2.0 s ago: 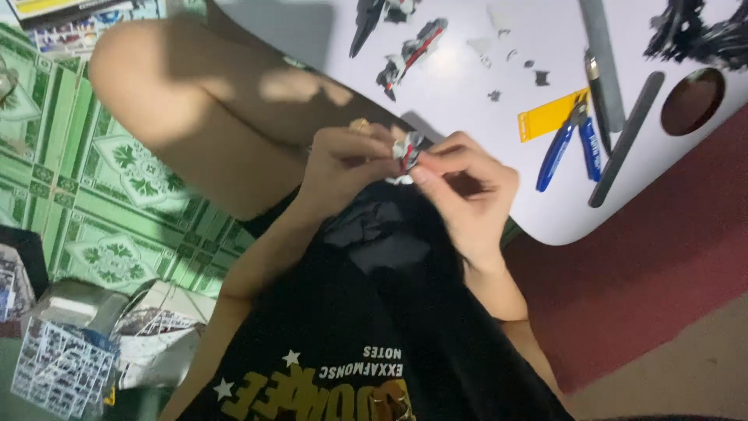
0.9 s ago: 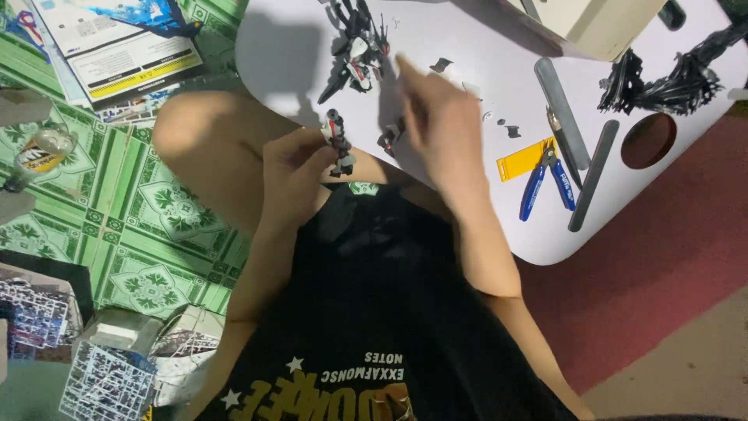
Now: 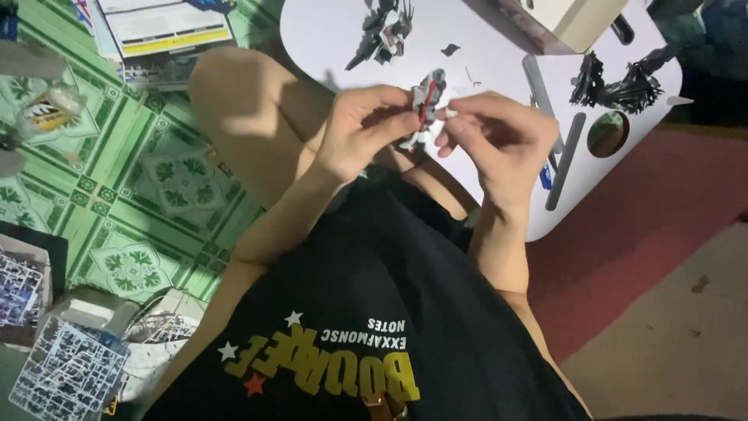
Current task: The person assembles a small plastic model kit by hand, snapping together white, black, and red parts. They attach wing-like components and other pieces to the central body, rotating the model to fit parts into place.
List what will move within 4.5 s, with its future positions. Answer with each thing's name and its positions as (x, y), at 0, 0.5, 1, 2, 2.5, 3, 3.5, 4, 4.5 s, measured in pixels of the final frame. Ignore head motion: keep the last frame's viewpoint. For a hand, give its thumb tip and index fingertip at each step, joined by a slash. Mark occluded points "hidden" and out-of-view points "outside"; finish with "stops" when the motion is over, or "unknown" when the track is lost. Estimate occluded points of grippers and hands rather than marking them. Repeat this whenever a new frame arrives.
white, grey and red model robot leg: (425, 110) (456, 122) (460, 102) (460, 97) (460, 100) (410, 101) (405, 147) (401, 124) (368, 62)
left hand: (423, 115)/(418, 115) (451, 130)/(452, 128) (455, 113)/(460, 104) (455, 107)/(460, 99) (457, 113)/(454, 110) (407, 105)/(409, 103) (402, 156)/(407, 149) (397, 132)/(403, 120) (372, 68)/(376, 46)
right hand: (444, 117)/(450, 105) (467, 129)/(471, 117) (479, 102)/(474, 102) (468, 106)/(472, 100) (467, 118)/(465, 111) (440, 100)/(423, 102) (404, 146)/(408, 154) (428, 128)/(419, 141) (243, 278)/(246, 274)

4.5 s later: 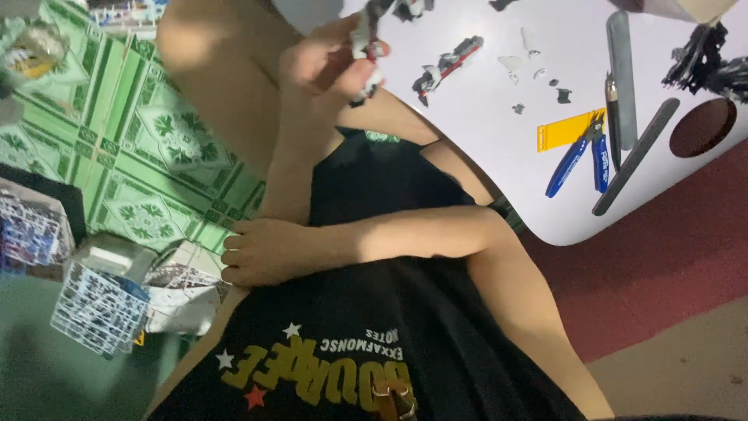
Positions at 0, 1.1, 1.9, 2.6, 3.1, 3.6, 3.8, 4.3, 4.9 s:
white, grey and red model robot leg: (366, 53) (336, 45) (385, 75) (365, 45) (363, 40) (362, 34) (374, 38) (399, 75) (393, 77)
black and white winged model robot body: (407, 7) (407, 7) (407, 7) (407, 7) outside outside (440, 13) (467, 28) (484, 31)
left hand: (370, 62)/(379, 27) (347, 42)/(346, 2) (394, 77)/(391, 44) (369, 48)/outside (389, 29)/outside (386, 23)/outside (394, 34)/(407, 20) (425, 72)/(429, 50) (404, 92)/(402, 40)
right hand: (232, 278)/(235, 273) (377, 251)/(372, 252) (496, 352)/(476, 365) (447, 155)/(429, 143) (397, 62)/(418, 20) (421, 32)/(438, 7) (439, 70)/(451, 45) (452, 86)/(493, 62) (468, 85)/(509, 70)

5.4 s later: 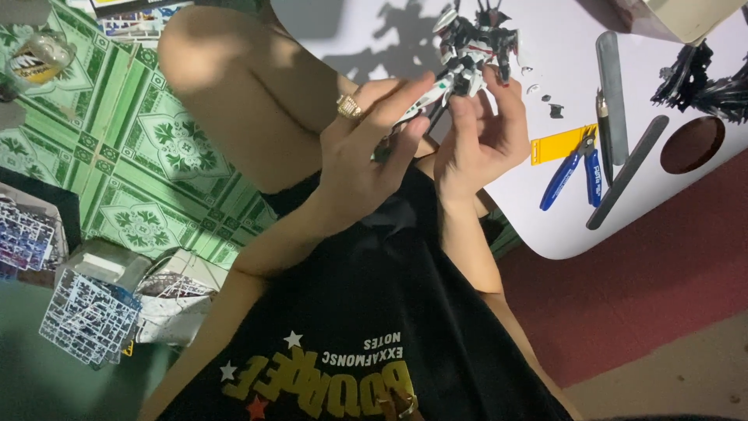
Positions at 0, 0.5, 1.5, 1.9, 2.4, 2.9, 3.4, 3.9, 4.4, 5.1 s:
white, grey and red model robot leg: (416, 112) (421, 101) (412, 134) (393, 140) (412, 119) (414, 125) (415, 126) (416, 127) (404, 143) (416, 161)
black and white winged model robot body: (477, 47) (473, 52) (488, 78) (473, 82) (464, 79) (467, 77) (468, 68) (473, 79) (485, 89) (485, 98)
left hand: (420, 124)/(427, 83) (416, 117)/(436, 78) (424, 134)/(427, 110) (408, 130)/(427, 109) (403, 137)/(425, 101) (406, 148)/(435, 104) (408, 147)/(434, 100) (408, 145)/(429, 103) (414, 148)/(437, 115) (423, 157)/(436, 140)
right hand: (458, 95)/(489, 81) (456, 96)/(486, 80) (473, 127)/(477, 122) (463, 123)/(464, 120) (466, 112)/(473, 96) (469, 116)/(475, 100) (473, 110)/(480, 98) (474, 114)/(484, 107) (485, 127)/(487, 120) (482, 141)/(487, 134)

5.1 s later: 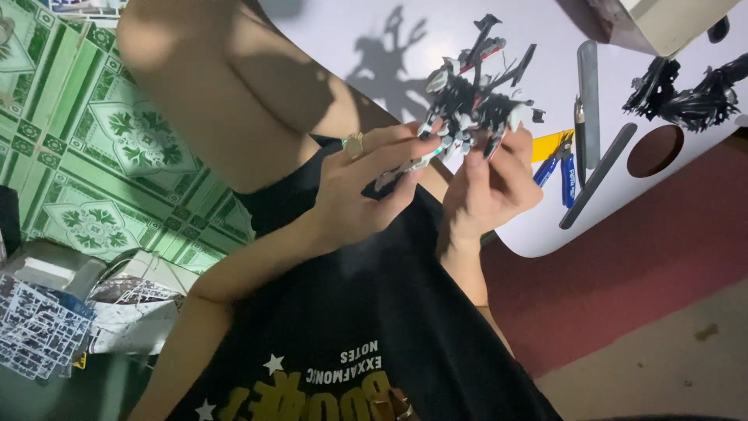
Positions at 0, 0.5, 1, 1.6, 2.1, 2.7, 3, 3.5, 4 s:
white, grey and red model robot leg: (409, 167) (411, 188) hidden hidden (423, 187) (426, 167) (418, 165) (395, 157) (396, 176)
black and white winged model robot body: (477, 105) (474, 130) (477, 148) (479, 141) (490, 140) (489, 125) (478, 119) (467, 118) (474, 155)
left hand: (415, 164)/(431, 147) (422, 184)/(440, 170) (427, 193)/(447, 182) (425, 190)/(443, 179) (434, 187)/(447, 170) (443, 167)/(443, 148) (438, 162)/(438, 143) (434, 156)/(423, 129) (430, 185)/(422, 161)
right hand: (474, 148)/(479, 142) (477, 172)/(485, 167) (483, 180)/(492, 179) (476, 165)/(482, 164) (490, 169)/(490, 168) (472, 157)/(479, 154) (472, 160)/(477, 151) (470, 163)/(473, 148) (463, 199)/(508, 106)

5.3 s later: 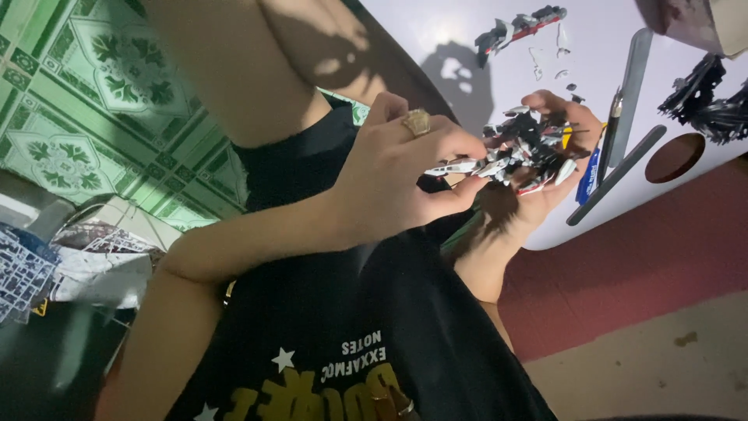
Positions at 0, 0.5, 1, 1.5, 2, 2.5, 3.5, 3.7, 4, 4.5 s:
white, grey and red model robot leg: (453, 168) (432, 166) (435, 212) (438, 259) (407, 248) (384, 224) (419, 15) (421, 0) (428, 24) (429, 70)
black and white winged model robot body: (526, 146) (521, 145) (518, 170) (521, 211) (486, 226) (436, 199) outside outside outside outside
dark grey model robot leg with red stripe: (519, 30) (519, 30) (519, 30) (519, 30) (519, 30) (519, 30) (519, 30) (519, 30) (519, 30) (550, 46)
left hand: (480, 174)/(474, 155) (500, 165)/(488, 161) (489, 193)/(485, 193) (463, 263)/(465, 218) (438, 257)/(439, 232) (401, 224)/(397, 210) outside outside outside (462, 25)/(452, 3)
right hand: (520, 153)/(565, 120) (515, 164)/(553, 128) (507, 184)/(545, 147) (514, 225)/(545, 178) (474, 242)/(523, 229) (434, 222)/(462, 185) (468, 172)/(481, 160) (413, 180)/(424, 169) (561, 34)/(591, 24) (550, 44)/(588, 23)

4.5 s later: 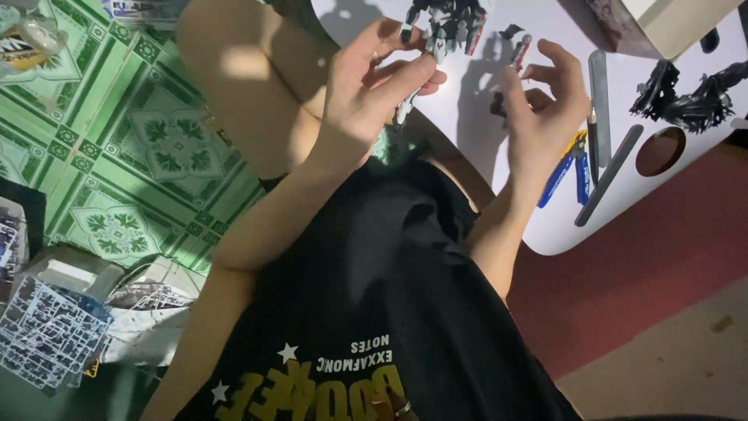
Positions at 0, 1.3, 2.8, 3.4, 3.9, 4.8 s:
white, grey and red model robot leg: (411, 96) hidden (411, 60) stops
black and white winged model robot body: (450, 20) hidden hidden (479, 63) stops
dark grey model robot leg with red stripe: (512, 70) (486, 165) (514, 161) (507, 170) (518, 162) (514, 175)
small white curved armor piece: hidden hidden (479, 168) (502, 179) (506, 171) (503, 195)
left hand: (429, 63)/(421, 50) (392, 127)/(382, 107) (476, 173)/(477, 153) (497, 179)/(503, 163) (492, 177)/(498, 169) (490, 199)/(501, 196)
right hand: (508, 68)/(534, 49) (481, 172)/(488, 154) (486, 172)/(490, 166) (485, 186)/(514, 172) (499, 189)/(524, 171) (493, 199)/(519, 188)

